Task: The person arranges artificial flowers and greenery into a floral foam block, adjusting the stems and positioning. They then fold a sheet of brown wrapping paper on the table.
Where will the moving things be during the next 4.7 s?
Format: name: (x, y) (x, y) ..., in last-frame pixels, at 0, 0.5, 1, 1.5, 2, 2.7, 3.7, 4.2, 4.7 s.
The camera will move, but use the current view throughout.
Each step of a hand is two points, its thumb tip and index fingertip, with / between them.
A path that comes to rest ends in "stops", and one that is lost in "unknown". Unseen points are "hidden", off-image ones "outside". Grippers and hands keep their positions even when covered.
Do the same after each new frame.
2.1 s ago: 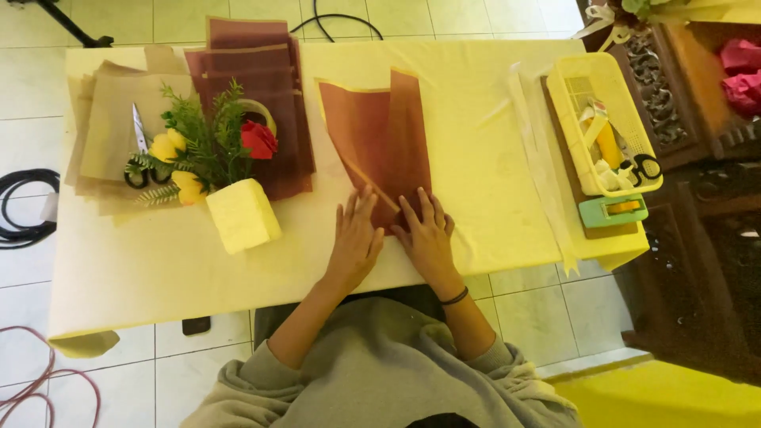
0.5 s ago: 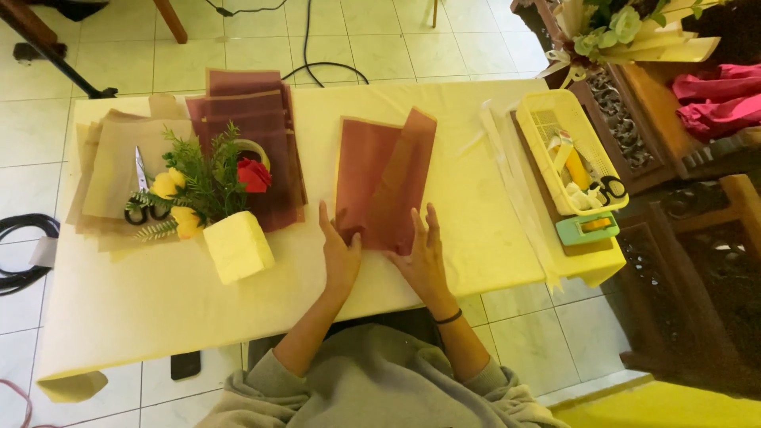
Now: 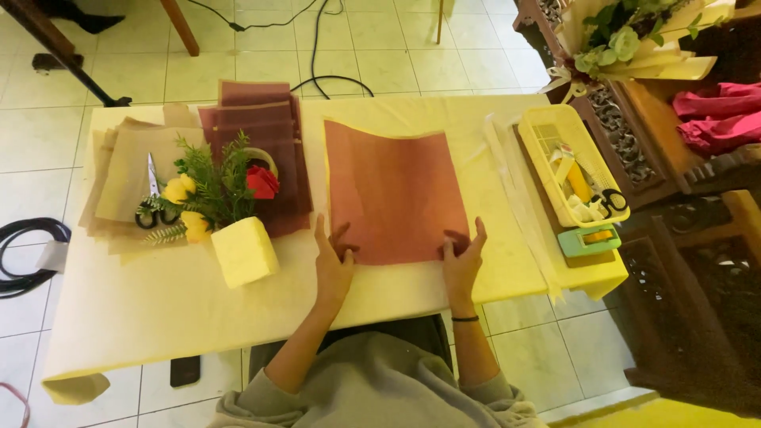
reddish-brown wrapping paper sheet: (394, 197) (365, 194) (385, 203) (394, 195) (390, 195) (400, 202) (395, 207) (396, 207) (395, 197)
left hand: (353, 254)/(320, 211) (355, 267)/(332, 218) (353, 278)/(358, 228) (393, 256)/(363, 214) (405, 253)/(385, 216) (396, 252)/(392, 231) (393, 253)/(397, 226) (390, 249)/(395, 225) (389, 238)/(396, 213)
right hand: (440, 240)/(479, 217) (395, 240)/(405, 214) (440, 242)/(460, 217) (385, 255)/(390, 223) (388, 254)/(391, 222) (412, 251)/(405, 231) (403, 221)/(400, 201) (406, 215)/(412, 194) (639, 322)/(625, 339)

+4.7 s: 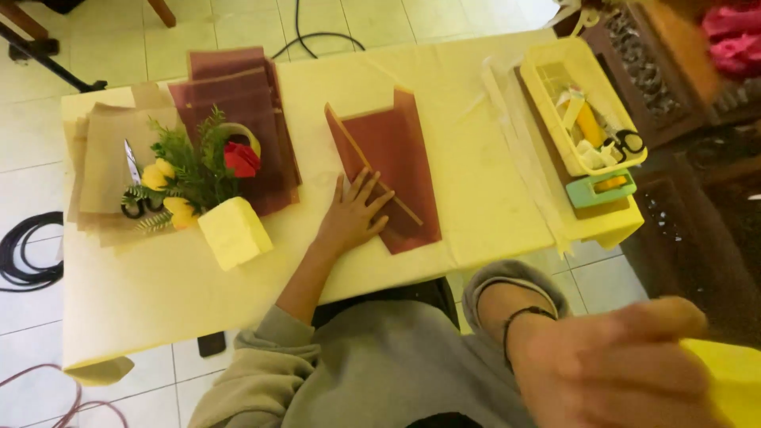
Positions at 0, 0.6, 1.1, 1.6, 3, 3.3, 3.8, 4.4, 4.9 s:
reddish-brown wrapping paper sheet: (390, 176) (402, 170) (397, 157) (417, 162) (392, 180) (402, 179) (424, 170) (415, 176) (408, 172)
left hand: (387, 219)/(393, 192) (403, 239)/(356, 202) (347, 200)/(350, 187) (357, 205)/(280, 159) (334, 199)/(323, 168) (435, 234)/(456, 226) (418, 267)/(425, 245) (337, 234)/(312, 228) (368, 222)/(347, 191)
right hand: (653, 301)/(638, 319) (444, 234)/(452, 249) (399, 218)/(409, 176) (492, 192)/(488, 175) (392, 294)/(386, 260) (452, 291)/(505, 202) (447, 229)/(496, 204) (457, 220)/(468, 217) (435, 225)/(452, 193)

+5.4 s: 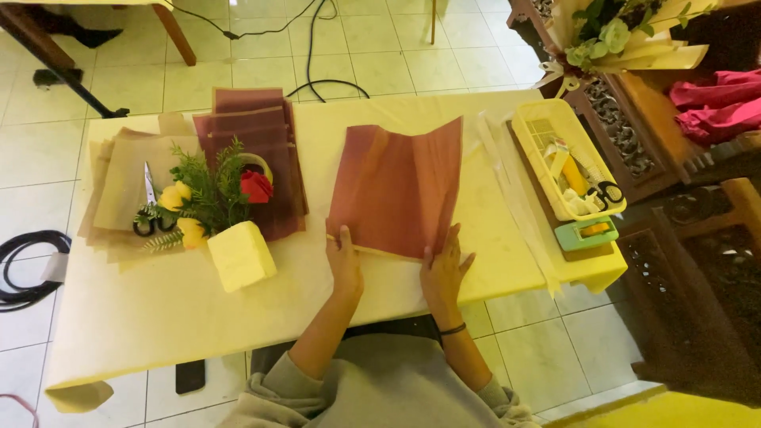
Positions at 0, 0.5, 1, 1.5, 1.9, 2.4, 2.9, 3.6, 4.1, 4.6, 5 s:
reddish-brown wrapping paper sheet: (398, 193) (409, 175) (394, 179) (386, 193) (399, 182) (404, 184) (396, 186) (383, 204) (395, 203) (408, 209) (411, 217)
left hand: (343, 225)/(317, 218) (406, 236)/(405, 200) (395, 248)/(389, 217) (362, 245)/(350, 212) (407, 232)/(421, 200) (421, 224)/(425, 202) (388, 238)/(393, 221) (380, 249)/(375, 250) (395, 278)/(369, 231) (342, 237)/(343, 221) (346, 213)/(357, 207)
right hand: (429, 249)/(458, 225) (419, 237)/(440, 201) (401, 242)/(405, 206) (440, 241)/(464, 215) (427, 247)/(434, 220) (423, 238)/(430, 211) (405, 248)/(403, 232) (392, 236)/(392, 212) (429, 213)/(440, 192) (446, 225)/(467, 201) (481, 216)/(515, 173)

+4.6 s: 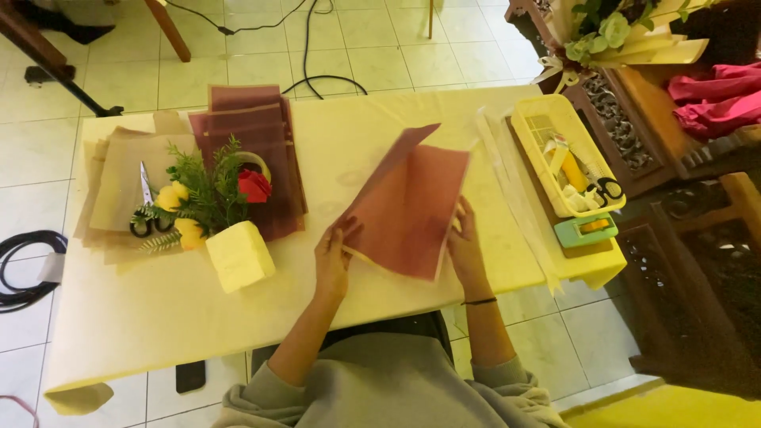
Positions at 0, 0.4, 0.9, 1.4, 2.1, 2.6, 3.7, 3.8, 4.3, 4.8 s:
reddish-brown wrapping paper sheet: (407, 206) (411, 213) (406, 181) (421, 182) (380, 196) (379, 187) (370, 196) (370, 195) (368, 204) (369, 205)
left hand: (341, 234)/(341, 218) (345, 209)/(356, 203) (314, 160)/(289, 130) (376, 250)/(359, 226) (366, 246)/(322, 232) (361, 251)/(336, 214) (378, 248)/(370, 227) (377, 248)/(367, 226) (382, 262)/(379, 238) (379, 260)/(377, 243)
right hand: (446, 222)/(467, 197) (481, 211)/(514, 168) (468, 155)/(469, 152) (476, 212)/(481, 209) (434, 238)/(445, 227) (429, 228)/(435, 226) (390, 261)/(388, 240) (389, 259)/(386, 238) (412, 262)/(387, 248) (406, 248)/(387, 247)

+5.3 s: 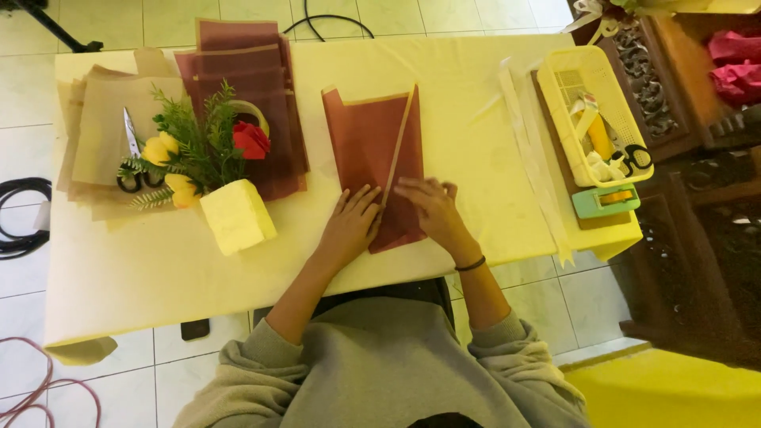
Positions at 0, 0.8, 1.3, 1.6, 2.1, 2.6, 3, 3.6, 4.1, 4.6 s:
reddish-brown wrapping paper sheet: (378, 166) (382, 176) (382, 179) (390, 186) (389, 183) stops
left hand: (381, 221)/(382, 209) (385, 227)/(382, 201) (386, 226)/(381, 199) (387, 230)/(384, 194) (390, 226)/(379, 187) (392, 223)/(372, 180) stops
right hand: (414, 202)/(395, 195) (397, 196)/(393, 176) (396, 200)/(392, 178) (401, 207)/(400, 183) (401, 206)/(400, 182) (401, 203)/(401, 180) (400, 202)/(401, 178) (400, 203)/(400, 177) (393, 270)/(397, 260) (391, 275)/(396, 259)

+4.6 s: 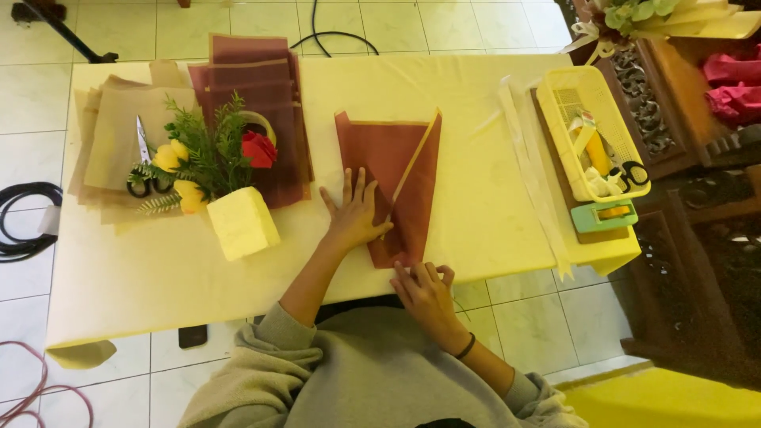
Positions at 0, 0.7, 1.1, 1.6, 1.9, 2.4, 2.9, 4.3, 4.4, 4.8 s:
left hand: (391, 226)/(374, 184) (396, 223)/(379, 183) (397, 223)/(388, 185) (399, 227)/(403, 217) stops
right hand: (392, 281)/(396, 265) (390, 283)/(396, 264) (390, 285)/(396, 265) (392, 281)/(398, 263) (390, 281)/(397, 265) (392, 281)/(399, 265) (401, 274)/(406, 262) (405, 274)/(407, 259) (431, 261)/(433, 245) (584, 203)/(628, 219)

